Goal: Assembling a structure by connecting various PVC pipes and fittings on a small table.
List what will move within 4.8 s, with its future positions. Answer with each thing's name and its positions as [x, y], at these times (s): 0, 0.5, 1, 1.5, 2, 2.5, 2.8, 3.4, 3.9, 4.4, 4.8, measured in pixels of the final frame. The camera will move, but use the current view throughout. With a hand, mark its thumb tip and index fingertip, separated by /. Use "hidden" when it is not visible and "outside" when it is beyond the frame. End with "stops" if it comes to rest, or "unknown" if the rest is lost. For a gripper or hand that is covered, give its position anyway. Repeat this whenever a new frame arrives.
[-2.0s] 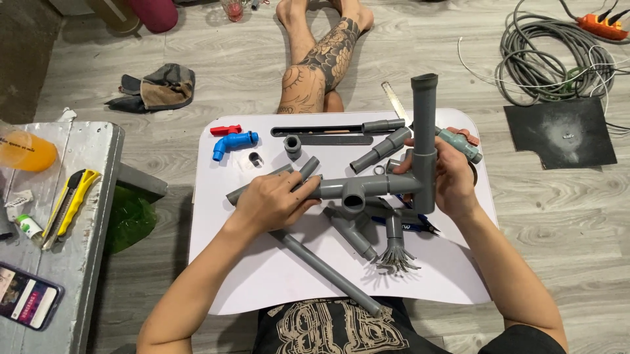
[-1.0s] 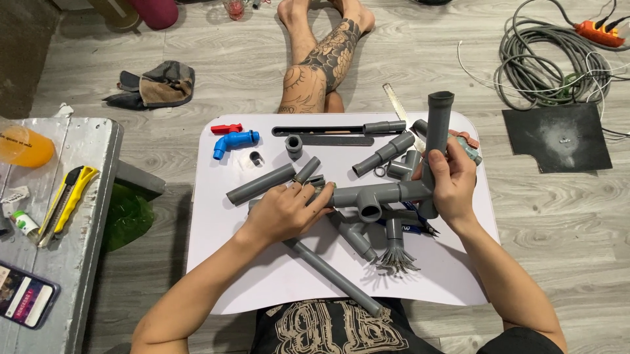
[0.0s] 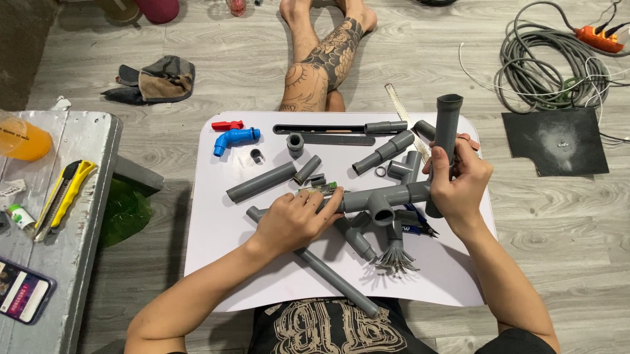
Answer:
gray PVC pipe assembly with two tee joints: [404, 194] [403, 193] [385, 163] [409, 170] [463, 164] [456, 157] [452, 157] stops
long straight gray PVC pipe: [314, 263] [314, 263] [314, 263] [314, 263] [314, 263] [322, 242] stops
left hand: [337, 209]/[342, 187] [336, 209]/[338, 187] [327, 200]/[322, 177] [346, 233]/[358, 191] [329, 286]/[332, 238] [324, 256]/[335, 238] [332, 235]/[338, 217] [284, 169]/[284, 167] [285, 166]/[289, 161] [289, 157]/[284, 162] [268, 161]/[282, 146]
right hand: [437, 144]/[431, 146] [433, 142]/[426, 145] [457, 162]/[463, 116] [436, 162]/[410, 136] [484, 149]/[457, 140] [474, 138]/[445, 135] [470, 137]/[440, 136] [464, 137]/[434, 138] [459, 136]/[429, 140] stops

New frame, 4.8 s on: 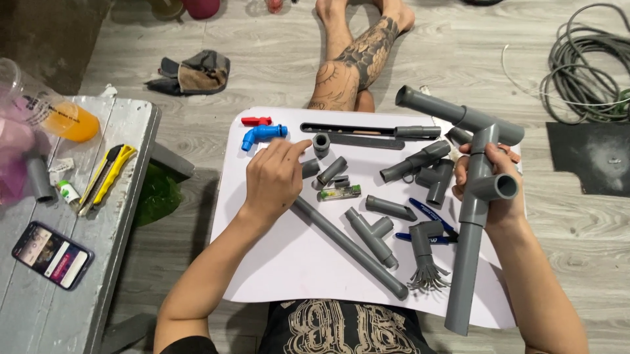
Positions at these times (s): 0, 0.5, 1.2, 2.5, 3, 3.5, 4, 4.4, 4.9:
short straight gray PVC pipe: [291, 175] [289, 174] [291, 174] [275, 165] [288, 197] [269, 137] [275, 135] [271, 133] [278, 141]
long straight gray PVC pipe: [340, 239] [340, 239] [324, 245] [332, 262] stops
left hand: [293, 156]/[308, 142] [313, 173]/[307, 160] [308, 172]/[314, 163] [263, 154]/[268, 135] [301, 204]/[289, 184] [277, 137]/[271, 119] [290, 136]/[283, 119] [283, 131]/[275, 112] [288, 148]/[291, 121]

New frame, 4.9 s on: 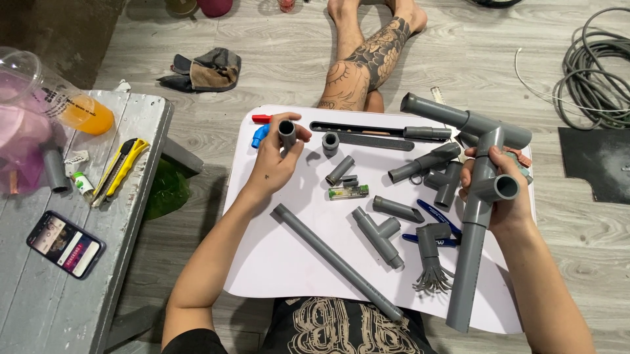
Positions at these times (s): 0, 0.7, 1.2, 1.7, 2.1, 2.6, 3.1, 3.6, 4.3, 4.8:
gray PVC pipe assembly with two tee joints: [484, 168] [484, 165] [483, 167] [481, 167] [482, 167] [478, 167] [474, 168] stops
short straight gray PVC pipe: [288, 139] [287, 149] [297, 160] [300, 154] [315, 155] [311, 149] [292, 139] [296, 144] [293, 143] [309, 127]
left hand: [297, 147]/[301, 120] [298, 165]/[297, 144] [298, 172]/[302, 151] [306, 168]/[303, 143] [306, 171]/[303, 156] [322, 174]/[310, 156] [314, 165]/[306, 143] [316, 170]/[312, 143] [309, 174]/[310, 140] [319, 164]/[307, 132]
right hand: [499, 147]/[470, 150] [497, 146]/[467, 149] [494, 148]/[465, 153] [495, 146]/[464, 152] [493, 146]/[464, 152] [490, 147]/[460, 154] [485, 149]/[457, 156] stops

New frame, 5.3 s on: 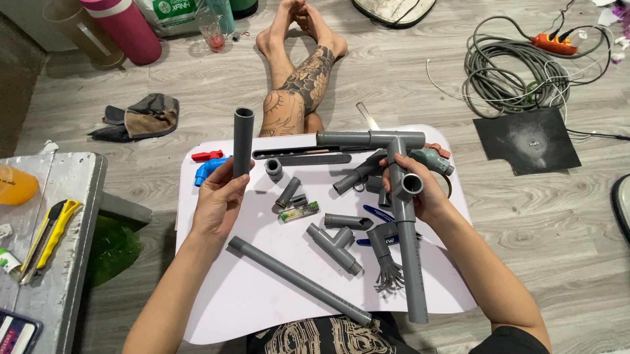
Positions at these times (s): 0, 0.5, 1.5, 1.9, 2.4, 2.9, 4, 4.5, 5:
short straight gray PVC pipe: [242, 146] [242, 147] [234, 148] [240, 148] [243, 148] [258, 161] [248, 170] stops
left hand: [248, 179]/[234, 158] [246, 177]/[230, 157] [240, 175]/[224, 158] [242, 176]/[226, 159] [247, 176]/[230, 159] [253, 181]/[239, 163] [239, 184]/[238, 165] [232, 190]/[236, 165] [233, 186]/[225, 165]

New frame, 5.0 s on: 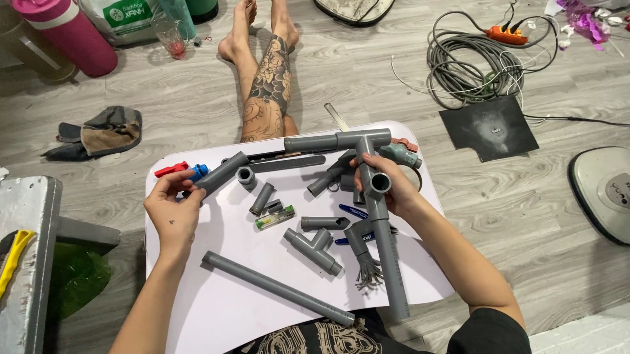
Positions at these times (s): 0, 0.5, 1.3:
left hand: [203, 194]/[193, 173] [203, 196]/[198, 176] [197, 200]/[203, 181]

